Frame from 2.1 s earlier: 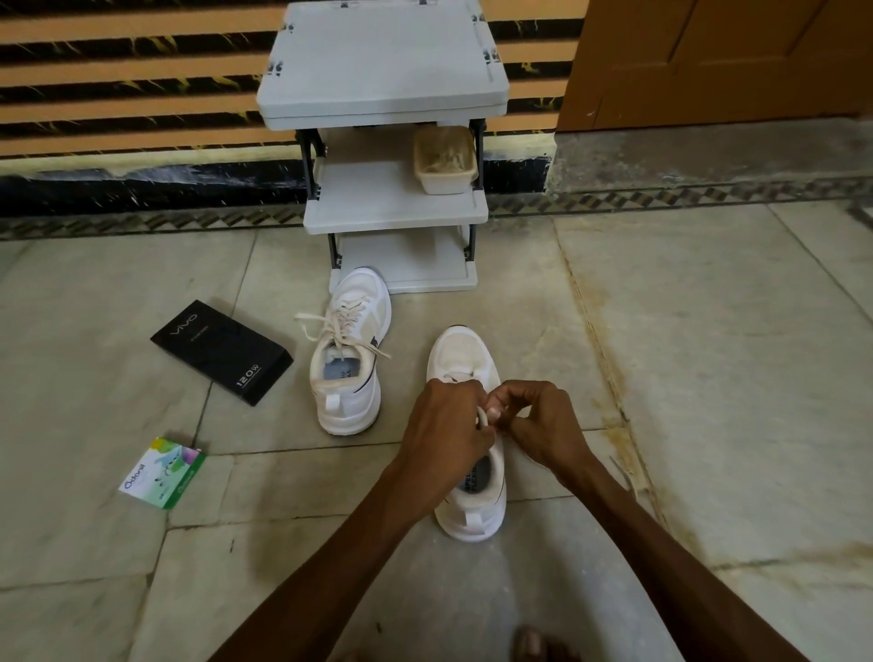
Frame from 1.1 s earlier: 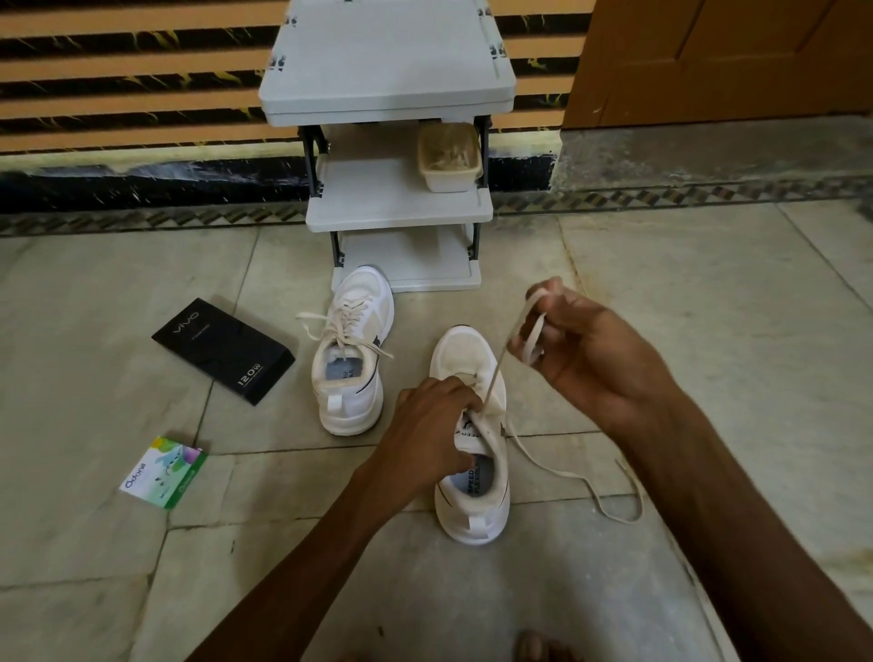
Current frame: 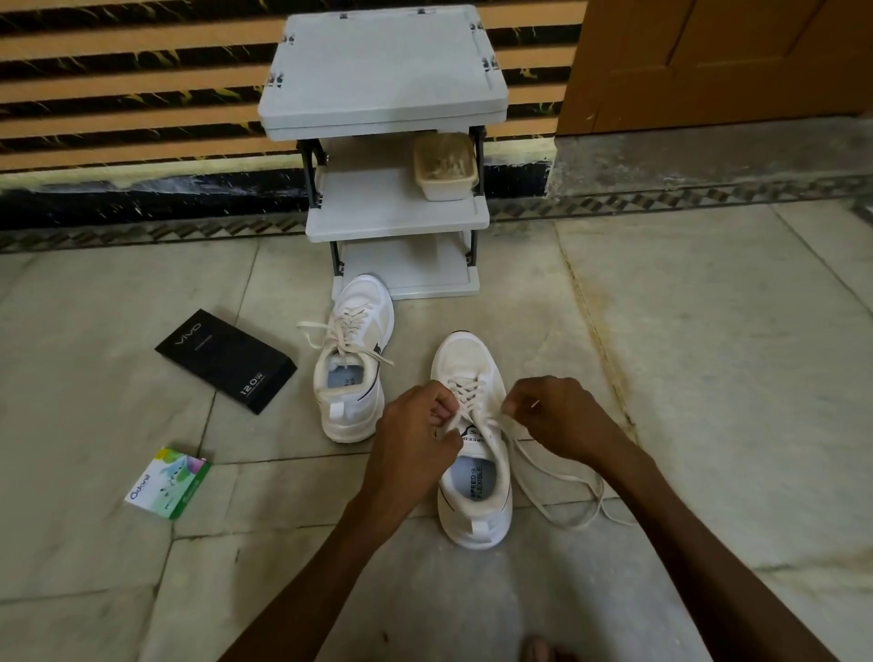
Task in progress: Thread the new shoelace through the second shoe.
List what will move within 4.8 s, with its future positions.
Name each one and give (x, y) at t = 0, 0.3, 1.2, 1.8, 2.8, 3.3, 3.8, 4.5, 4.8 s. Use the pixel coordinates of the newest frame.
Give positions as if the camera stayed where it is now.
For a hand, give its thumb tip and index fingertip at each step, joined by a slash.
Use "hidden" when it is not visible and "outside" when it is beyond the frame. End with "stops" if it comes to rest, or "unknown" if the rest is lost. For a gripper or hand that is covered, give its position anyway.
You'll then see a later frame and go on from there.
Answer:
off-white shoelace: (499, 423) (496, 427) (493, 400) (480, 372) (466, 406) (463, 407) (436, 407) (456, 403) (443, 404)
left hand: (459, 435)/(458, 414) (450, 436)/(457, 410) (505, 415)/(502, 390) (453, 331)/(443, 305) (445, 430)/(443, 422) (440, 417)/(446, 417) (361, 316)/(371, 325) (434, 391)/(443, 409) (406, 321)/(421, 343)
right hand: (512, 412)/(508, 413) (501, 423)/(518, 427) (502, 354)/(510, 393) (501, 427)/(515, 440) (462, 415)/(473, 411) (452, 424)/(466, 414) (452, 444)/(467, 411) (451, 444)/(487, 422) (454, 445)/(484, 425)

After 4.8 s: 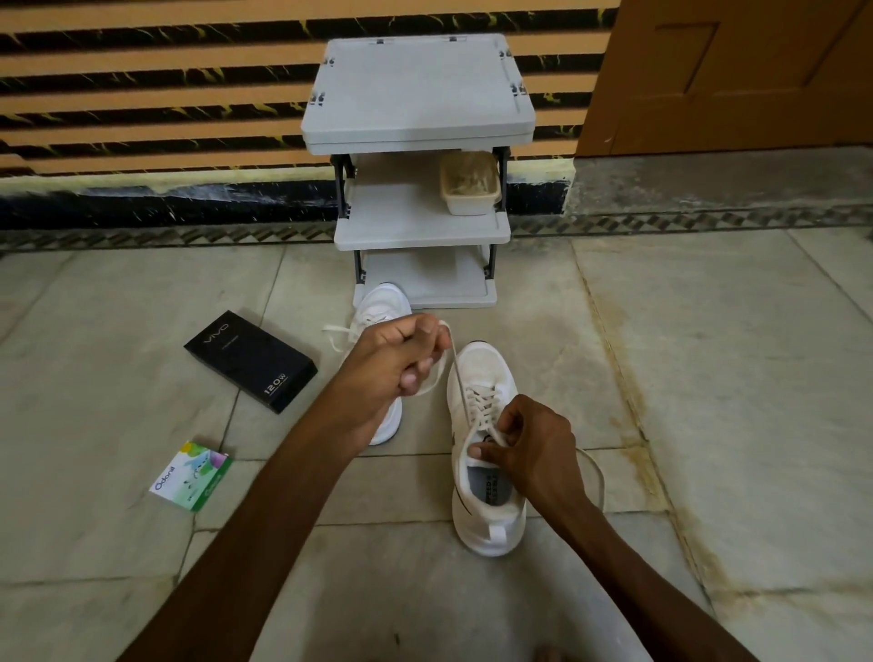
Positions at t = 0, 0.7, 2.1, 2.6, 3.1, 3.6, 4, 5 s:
off-white shoelace: (467, 407) (500, 427) (503, 433) (504, 426) (516, 434) (520, 422) (525, 457) (524, 428)
left hand: (433, 327)/(448, 348) (487, 437)/(479, 402) (510, 429)/(486, 417) (499, 441)/(506, 416) (485, 431)/(501, 403) (470, 444)/(476, 398) (472, 443)/(488, 423) (502, 429)/(509, 403)
right hand: (470, 451)/(501, 432) (511, 451)/(514, 437) (510, 452)/(508, 435) (534, 412)/(535, 402) (525, 420)/(523, 435) (543, 388)/(542, 410) (561, 489)/(568, 489) (540, 416)/(535, 410)

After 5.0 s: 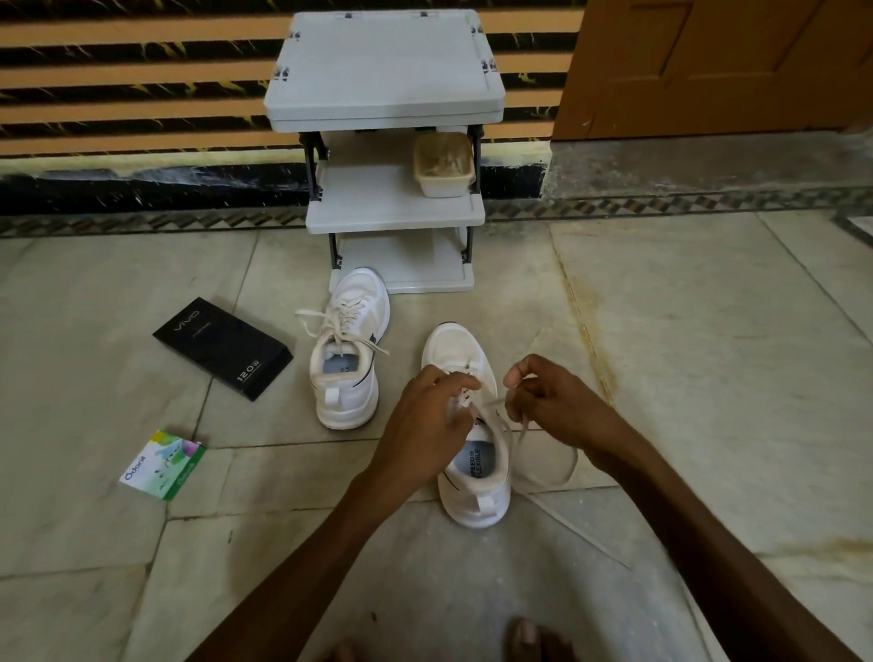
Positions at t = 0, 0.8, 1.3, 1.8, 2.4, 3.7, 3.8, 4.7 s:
white sneaker: (469, 426) (464, 426) (464, 426) (464, 426) (455, 423) (449, 423) (449, 422) (439, 427)
off-white shoelace: (496, 408) (488, 384) (476, 393) (460, 396) (455, 405) stops
left hand: (475, 410)/(482, 383) (446, 324)/(451, 309) (451, 391)/(470, 397) (459, 393)/(450, 354) (455, 432)/(446, 422) (448, 421)/(443, 423) (448, 422)/(443, 422) (440, 416)/(443, 416)
right hand: (513, 395)/(507, 390) (514, 465)/(505, 456) (494, 379)/(498, 380) (457, 402)/(461, 404) (458, 426)/(464, 430) (456, 432)/(457, 421) stops

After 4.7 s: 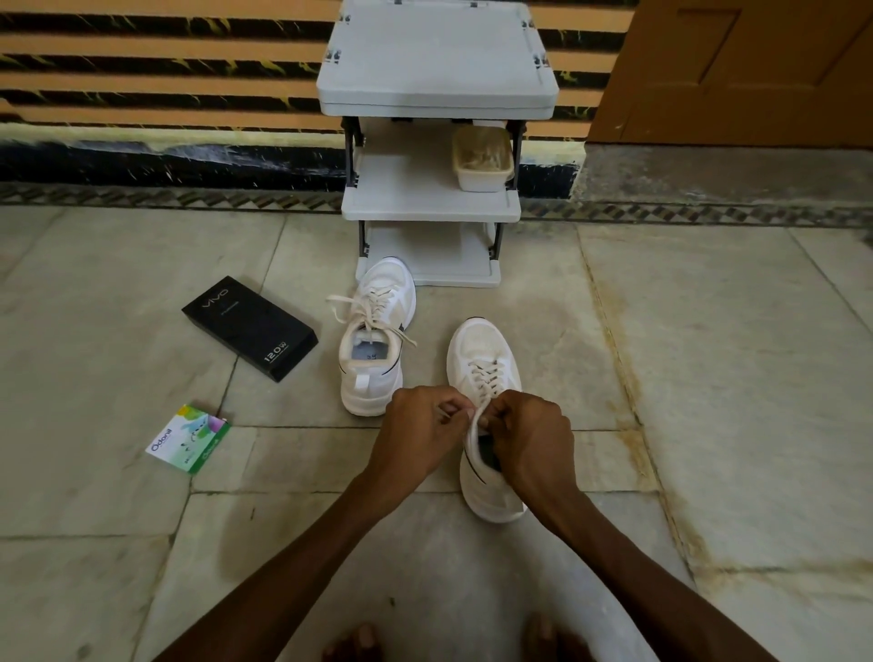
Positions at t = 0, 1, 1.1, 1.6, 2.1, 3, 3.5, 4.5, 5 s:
white sneaker: (486, 419) (497, 415) (498, 412) (518, 398) (518, 398) (518, 398) (518, 398) (508, 414) (506, 415)
off-white shoelace: (483, 396) (474, 399) (465, 382) (488, 397) (524, 384) (531, 287) (520, 394) (490, 398) (492, 401)
left hand: (470, 409)/(472, 409) (457, 390)/(472, 394) (439, 345)/(449, 349) (437, 355)/(452, 371) (496, 319)/(510, 316) (532, 56)/(542, 36) (470, 329)/(495, 331) (479, 397)/(484, 395) (483, 394)/(477, 393)
right hand: (487, 421)/(488, 415) (479, 438)/(513, 384) (477, 435)/(515, 382) (527, 422)/(522, 421) (576, 334)/(541, 335) (573, 137)/(577, 139) (544, 323)/(541, 327) (489, 417)/(506, 397) (499, 409)/(506, 407)

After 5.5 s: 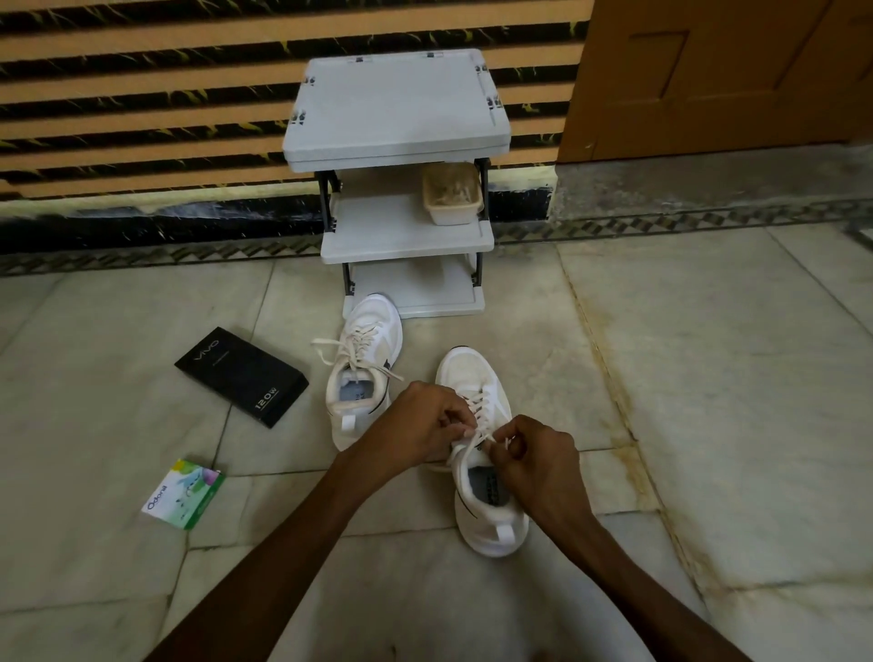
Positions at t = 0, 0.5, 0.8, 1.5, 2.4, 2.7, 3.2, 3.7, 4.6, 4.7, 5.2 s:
left hand: (471, 428)/(475, 424) (465, 434)/(466, 439) (463, 437)/(463, 443) (460, 429)/(463, 424) (462, 422)/(467, 421) (467, 427)/(469, 427) (469, 429)/(468, 429) (469, 427)/(469, 429) (468, 420)/(463, 419) (468, 421)/(466, 421) (464, 413)/(469, 410)

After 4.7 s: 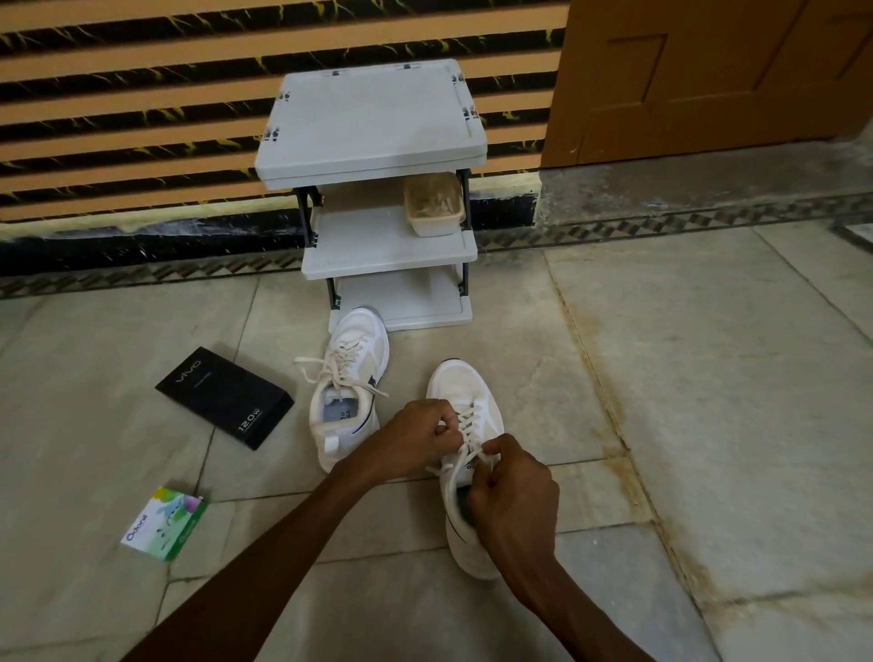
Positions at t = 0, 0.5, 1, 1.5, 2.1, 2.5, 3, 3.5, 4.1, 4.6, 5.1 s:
left hand: (455, 437)/(454, 438) (451, 430)/(456, 426) (452, 430)/(454, 431) (453, 421)/(462, 423) (464, 445)/(463, 447) (453, 443)/(457, 446) (457, 437)/(464, 442) (475, 463)/(458, 447) (469, 467)/(456, 452) (468, 468)/(454, 454) (467, 448)/(464, 447)
right hand: (472, 455)/(480, 447) (474, 457)/(476, 455) (468, 458)/(481, 452) (476, 452)/(480, 456) (474, 452)/(479, 454) (471, 456)/(479, 450) (468, 451)/(474, 449) (486, 442)/(477, 444) (495, 440)/(494, 452) (490, 435)/(487, 444) (473, 461)/(493, 453)

